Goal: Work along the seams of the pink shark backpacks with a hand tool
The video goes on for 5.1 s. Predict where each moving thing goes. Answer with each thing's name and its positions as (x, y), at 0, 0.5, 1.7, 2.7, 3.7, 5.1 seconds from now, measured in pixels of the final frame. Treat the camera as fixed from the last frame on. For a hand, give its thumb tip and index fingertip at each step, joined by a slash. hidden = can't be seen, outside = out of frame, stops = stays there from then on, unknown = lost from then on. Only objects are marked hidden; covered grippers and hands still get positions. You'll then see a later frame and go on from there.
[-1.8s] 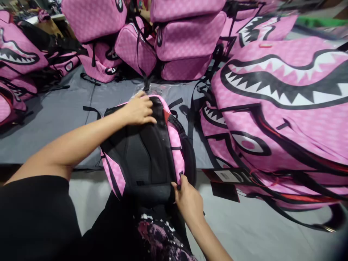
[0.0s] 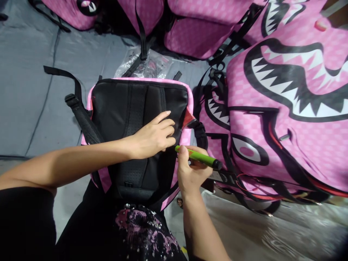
pink shark backpack with black back: (139, 140) (139, 138) (140, 138) (140, 140) (138, 212) (146, 173)
green pen-shaped hand tool: (199, 157) (201, 152) (201, 152) (199, 152) (183, 196) (161, 157)
left hand: (168, 144)/(167, 142) (169, 144)/(167, 142) (171, 143)/(166, 142) (168, 145)/(167, 140) (140, 160)/(152, 139) (139, 132)/(158, 111)
right hand: (182, 146)/(184, 149) (183, 143)/(184, 147) (184, 143)/(185, 147) (182, 144)/(183, 146) (167, 180)/(159, 181) (151, 158)/(144, 151)

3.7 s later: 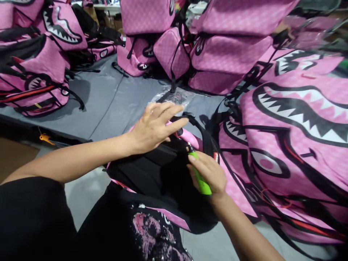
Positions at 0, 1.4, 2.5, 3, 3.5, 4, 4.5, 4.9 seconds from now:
pink shark backpack with black back: (166, 174) (170, 162) (165, 155) stops
green pen-shaped hand tool: (200, 173) (184, 147) (180, 147) stops
left hand: (172, 140)/(181, 126) (167, 134)/(183, 121) (169, 131)/(183, 122) (174, 131)/(182, 122) (170, 129)/(181, 121) (172, 130)/(182, 121) (172, 130)/(182, 122) (171, 127)/(180, 122)
right hand: (187, 164)/(182, 158) (176, 148)/(171, 143) (174, 149)/(174, 145) (171, 149)/(170, 144) (176, 151)/(169, 145) (173, 148)/(172, 144) stops

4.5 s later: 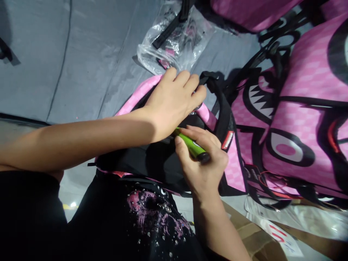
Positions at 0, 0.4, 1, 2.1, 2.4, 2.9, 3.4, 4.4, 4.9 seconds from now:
pink shark backpack with black back: (167, 144) (167, 144) (165, 145) (167, 143) (171, 148) (173, 156) (169, 147) (139, 137) (148, 141)
green pen-shaped hand tool: (191, 144) (193, 145) (199, 145) (195, 139) (195, 141) (189, 138) (182, 150) hidden hidden
left hand: (183, 107)/(201, 89) (182, 102)/(199, 89) (182, 103)/(197, 88) (189, 112)/(201, 93) (182, 103)/(200, 85) (173, 111)/(201, 80) (140, 113)/(177, 84) (148, 103)/(159, 78) unknown
right hand: (181, 139)/(182, 134) (183, 139)/(183, 135) (186, 140)/(186, 134) (182, 136)/(182, 130) (184, 136)/(184, 131) (186, 138)/(184, 133) (168, 151)/(166, 143) unknown

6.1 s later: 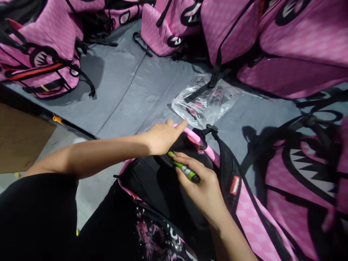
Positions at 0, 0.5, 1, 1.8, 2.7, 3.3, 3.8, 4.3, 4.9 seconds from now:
pink shark backpack with black back: (188, 199) (189, 200) (189, 200) (189, 199) (189, 199) (190, 199) (184, 192) (180, 175) (188, 167)
green pen-shaped hand tool: (183, 167) (185, 167) (185, 168) (188, 169) (187, 169) (188, 167) (288, 181) (244, 143) (229, 131)
left hand: (166, 144)/(186, 123) (165, 143)/(185, 123) (165, 143)/(186, 123) (165, 144)/(186, 122) (165, 144)/(186, 122) (164, 144)/(185, 122) (164, 143)/(186, 123) (163, 143)/(186, 122) (159, 143)/(179, 125)
right hand: (181, 170)/(175, 161) (181, 170)/(176, 162) (180, 169)/(177, 161) (181, 167)/(180, 161) (180, 166)/(180, 160) (182, 166)/(181, 159) (254, 161)/(244, 153) (200, 120)/(197, 109) (209, 121)/(208, 118)

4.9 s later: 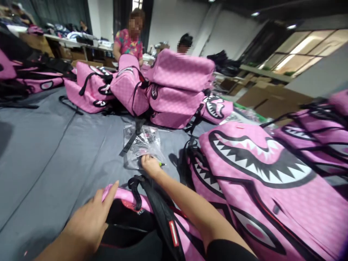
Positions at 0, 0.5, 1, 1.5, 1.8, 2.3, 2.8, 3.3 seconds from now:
pink shark backpack with black back: (139, 232) (143, 245) outside outside outside outside (146, 257) (146, 234)
green pen-shaped hand tool: (161, 164) (164, 181) (175, 249) outside outside (164, 252) (158, 221) hidden
small packet with pink charm: hidden (150, 155) (137, 239) outside outside hidden hidden hidden
left hand: (98, 219)/(117, 183) (99, 216)/(116, 181) (126, 243)/(131, 227) outside outside (99, 256)/(91, 209) (96, 241)/(92, 209) (92, 240)/(92, 212)
right hand: (146, 161)/(145, 158) (154, 156)/(152, 158) (148, 245)/(149, 239) outside outside (137, 230)/(129, 233) (120, 240)/(113, 233) (95, 243)/(88, 241)

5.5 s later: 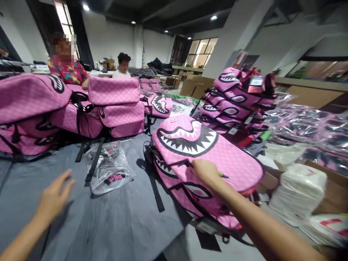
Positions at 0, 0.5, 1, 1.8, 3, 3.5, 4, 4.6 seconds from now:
pink shark backpack with black back: (207, 159) (310, 226) outside outside (98, 253) (101, 244) (96, 255) (94, 248)
green pen-shaped hand tool: (222, 175) hidden outside outside (163, 226) outside (163, 217) (157, 216)

